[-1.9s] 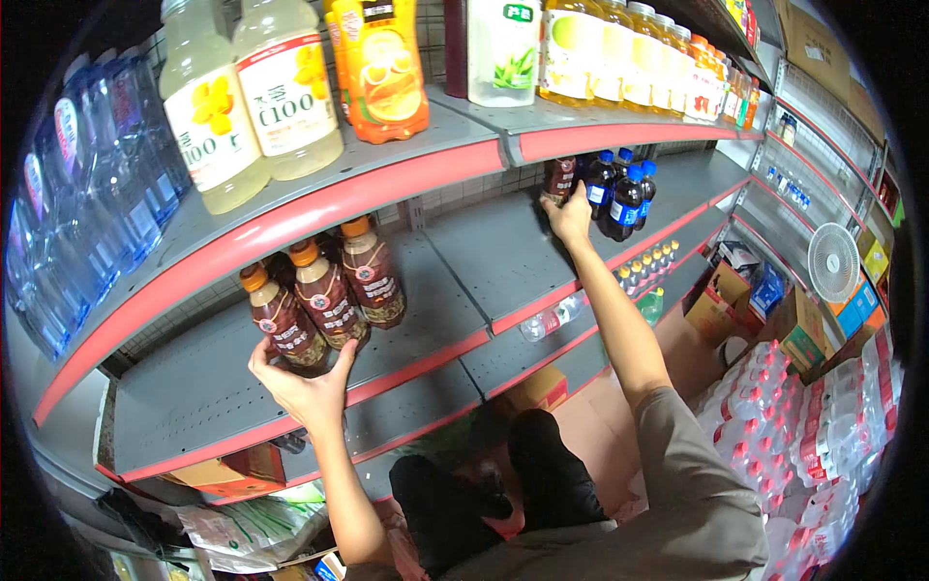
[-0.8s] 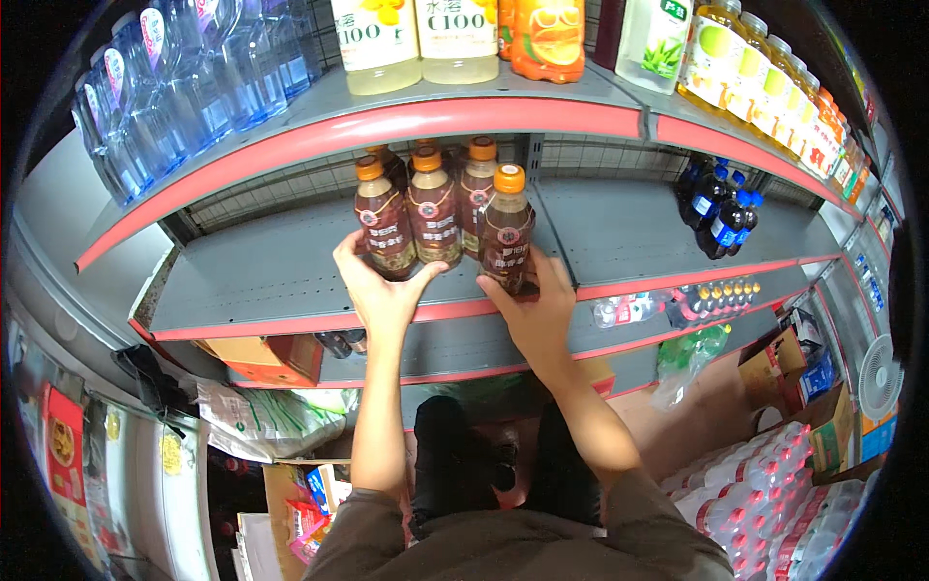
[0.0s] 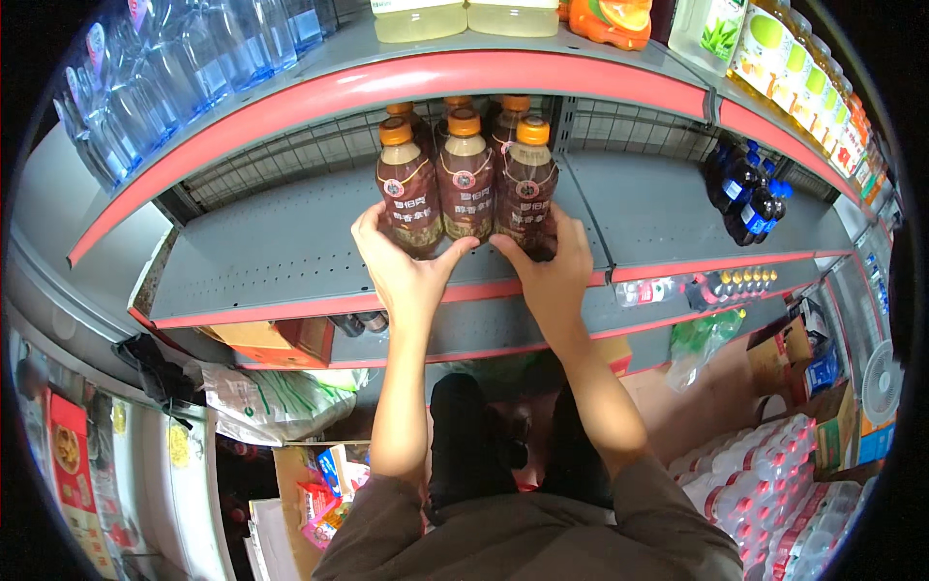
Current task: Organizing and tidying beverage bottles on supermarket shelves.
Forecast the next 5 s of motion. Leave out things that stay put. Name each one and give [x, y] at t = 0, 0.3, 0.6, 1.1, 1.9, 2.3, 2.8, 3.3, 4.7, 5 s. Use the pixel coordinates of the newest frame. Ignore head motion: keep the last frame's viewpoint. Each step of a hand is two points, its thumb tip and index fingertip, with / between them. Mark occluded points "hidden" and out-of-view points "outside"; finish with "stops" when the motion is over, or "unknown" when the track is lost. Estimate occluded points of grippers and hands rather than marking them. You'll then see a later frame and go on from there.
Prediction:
brown coffee bottle with orange cap: [407, 190] [407, 189] [408, 190] [414, 183] [414, 182] [408, 184] [363, 198] [329, 209] [288, 187] [291, 181]
brown coffee bottle with orange cap: [466, 177] [466, 177] [466, 177] [466, 177] [469, 177] [464, 180] [412, 185] [379, 193] [383, 184] [383, 184]
brown coffee bottle with orange cap: [527, 186] [525, 183] [525, 183] [532, 180] [530, 179] [525, 184] [472, 192] [433, 201] [417, 202] [418, 203]
brown coffee bottle with orange cap: [507, 128] [507, 128] [507, 128] [507, 128] [500, 122] [490, 125] [418, 137] [374, 152] [319, 173] [319, 173]
brown coffee bottle with orange cap: [412, 123] [412, 123] [412, 123] [412, 123] [395, 115] [393, 115] [375, 131] [356, 131] [375, 161] [375, 161]
brown coffee bottle with orange cap: [457, 106] [457, 106] [457, 106] [457, 106] [457, 107] [452, 108] [418, 110] [405, 108] stops
right hand: [498, 242]/[544, 206] [496, 235]/[543, 199] [495, 234]/[542, 198] [517, 205]/[558, 168] [495, 196]/[525, 145] [491, 199]/[518, 151] [439, 209]/[473, 154] [403, 225]/[451, 154] [409, 225]/[457, 191] [410, 223]/[458, 189]

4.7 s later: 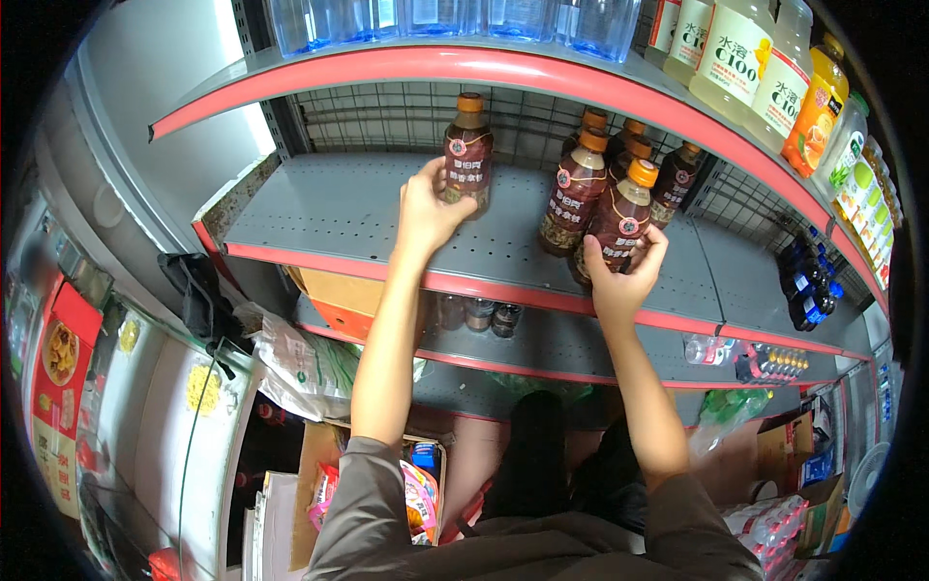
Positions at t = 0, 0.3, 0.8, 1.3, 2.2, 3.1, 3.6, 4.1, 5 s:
brown coffee bottle with orange cap: [467, 157] [469, 152] [485, 116] stops
brown coffee bottle with orange cap: [575, 192] [575, 192] [574, 191] [508, 196] [463, 170] [478, 138] stops
brown coffee bottle with orange cap: [620, 222] [622, 224] [622, 225] [622, 225] [623, 223] [601, 225] [469, 214] [450, 202] [446, 183]
left hand: [472, 198]/[453, 162] [475, 195]/[458, 161] [581, 233]/[556, 190] [521, 235]/[484, 199] [483, 207]/[440, 179] [600, 271]/[570, 225] [494, 252]/[442, 221] [476, 242]/[423, 213] [482, 228]/[424, 193]
right hand: [588, 239]/[637, 224] [592, 237]/[639, 222] [592, 239]/[632, 221] [595, 240]/[636, 223] [593, 238]/[636, 222] [625, 252]/[623, 233] [617, 240]/[608, 239] [615, 237]/[611, 243] [608, 237]/[617, 235]

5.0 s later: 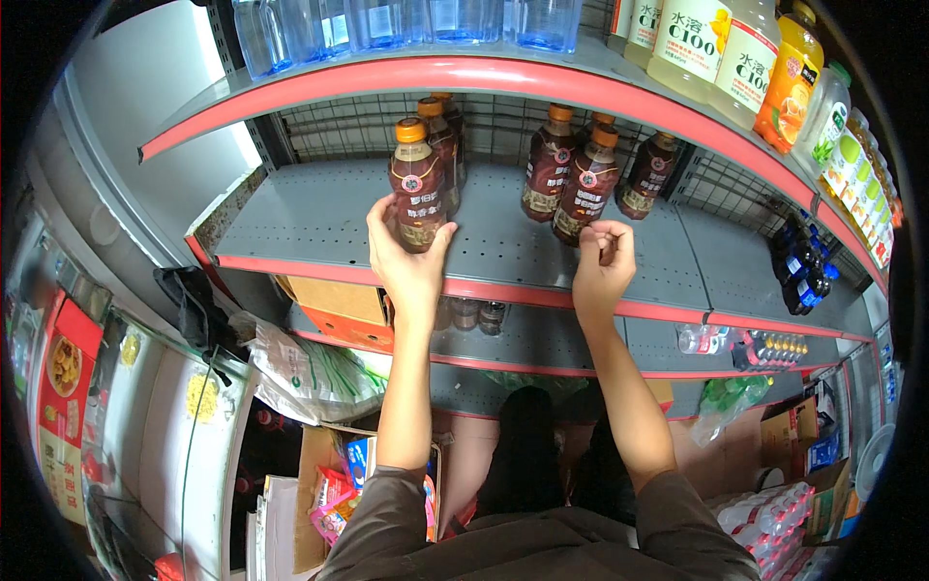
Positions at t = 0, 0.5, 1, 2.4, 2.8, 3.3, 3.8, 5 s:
brown coffee bottle with orange cap: [586, 186] [589, 186] [590, 190] [558, 194] [561, 199] [540, 255] [493, 231] [477, 188]
brown coffee bottle with orange cap: [547, 164] [547, 164] [538, 175] [487, 192] [491, 125] stops
left hand: [456, 229]/[398, 199] [542, 208]/[514, 172] [540, 213]/[514, 182] [504, 239]/[460, 216] [513, 250]/[485, 231] [526, 309]/[499, 271] [503, 281]/[464, 252] [473, 243]/[460, 241]
right hand: [584, 230]/[593, 228] [565, 225]/[610, 195] [566, 225]/[601, 199] [539, 241]/[570, 201] [539, 245]/[571, 205] [517, 298]/[546, 249] [487, 280]/[517, 231] [476, 240]/[504, 204]

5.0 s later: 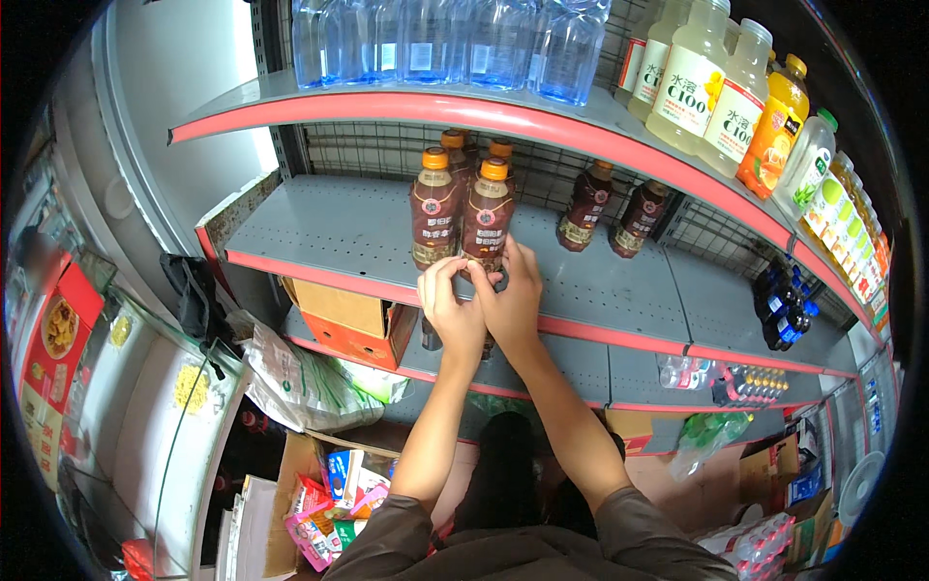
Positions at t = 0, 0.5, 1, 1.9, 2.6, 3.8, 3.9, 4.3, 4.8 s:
brown coffee bottle with orange cap: [585, 206] [585, 206] [584, 204] [484, 321] [496, 313] [538, 237] stops
brown coffee bottle with orange cap: [639, 219] [639, 219] [627, 221] [545, 242] [546, 178] stops
left hand: [475, 268]/[464, 264] [534, 294]/[515, 281] [596, 233]/[554, 192] [494, 345]/[441, 315] [500, 351]/[464, 310] [531, 283]/[509, 257] [529, 278]/[506, 258] [526, 276]/[501, 261] [610, 382]/[608, 363]
right hand: [478, 266]/[506, 235] [592, 302]/[605, 288] [614, 237]/[630, 220] [523, 287]/[551, 249] [530, 339]/[558, 287] [524, 293]/[551, 259] [522, 289]/[548, 257] [519, 289]/[549, 253] [599, 383]/[622, 366]

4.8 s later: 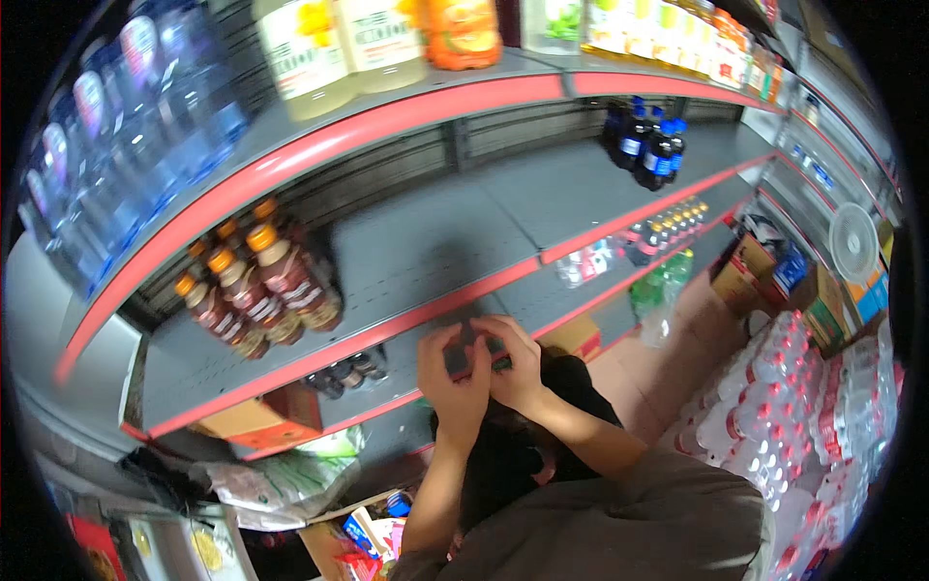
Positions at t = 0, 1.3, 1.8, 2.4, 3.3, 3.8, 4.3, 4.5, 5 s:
Pepsi bottle with blue cap: [655, 157] [668, 154] [665, 190] [500, 300] [399, 371] [377, 406] [374, 407] [368, 405] [440, 368]
Pepsi bottle with blue cap: [672, 151] [674, 154] [679, 186] [571, 262] [461, 339] [382, 250] [376, 239] [366, 247] [366, 247]
left hand: [479, 342]/[461, 329] [666, 184]/[634, 162] [650, 231]/[630, 197] [533, 341]/[486, 305] [455, 385]/[402, 369] [436, 409]/[378, 396] [429, 410]/[371, 397] [427, 408]/[371, 392] [479, 390]/[422, 350]
right hand: [473, 347]/[480, 321] [658, 181]/[673, 166] [660, 226]/[667, 191] [555, 307]/[540, 268] [463, 386]/[459, 307] [391, 286]/[385, 237] [384, 273]/[380, 225] [414, 316]/[416, 254] [454, 392]/[451, 338]

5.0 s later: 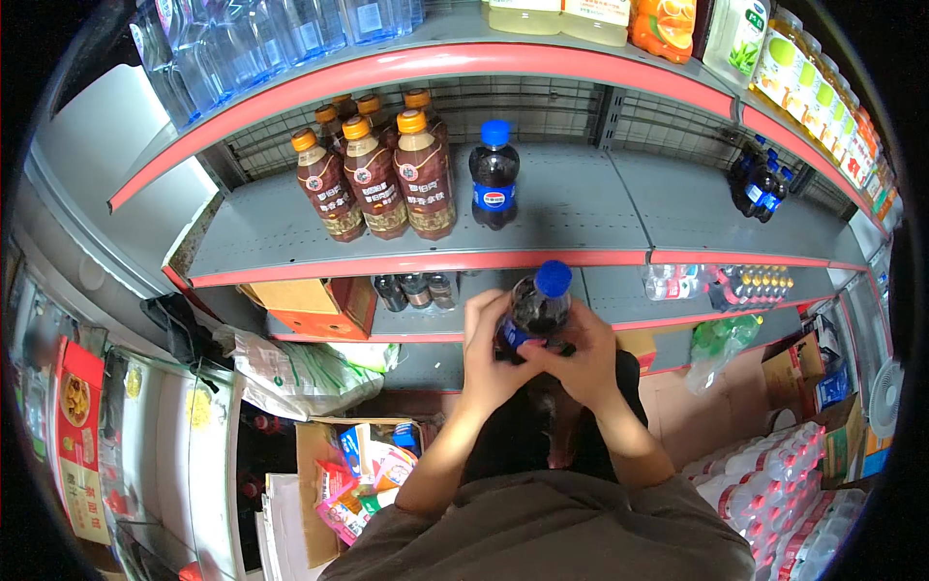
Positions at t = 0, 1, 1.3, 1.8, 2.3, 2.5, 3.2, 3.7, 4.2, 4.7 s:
Pepsi bottle with blue cap: [533, 314] [496, 180] [495, 173] [499, 171] stops
Pepsi bottle with blue cap: [493, 176] [547, 183] [546, 173] stops
Pepsi bottle with blue cap: [756, 187] [756, 187] [756, 187] [756, 187] [756, 187] [756, 187] [756, 187] [746, 183] [755, 242] [691, 293]
Pepsi bottle with blue cap: [772, 193] [772, 193] [772, 193] [772, 193] [772, 193] [772, 193] [772, 193] [765, 196] [789, 273] [731, 293]
left hand: [545, 353]/[512, 292] [507, 228]/[474, 198] [507, 220]/[475, 191] [506, 220]/[471, 193] [643, 287]/[629, 256] [697, 314]/[694, 284] [761, 222]/[738, 183] [746, 206]/[731, 185] [734, 252]/[732, 224] [681, 363]/[651, 283]
right hand: [526, 344]/[542, 292] [536, 224]/[570, 186] [532, 216]/[566, 178] [530, 223]/[574, 178] [669, 295]/[709, 279] [715, 316]/[753, 312] [768, 232]/[791, 226] [746, 213]/[766, 197] [748, 298]/[780, 273] [680, 341]/[725, 303]

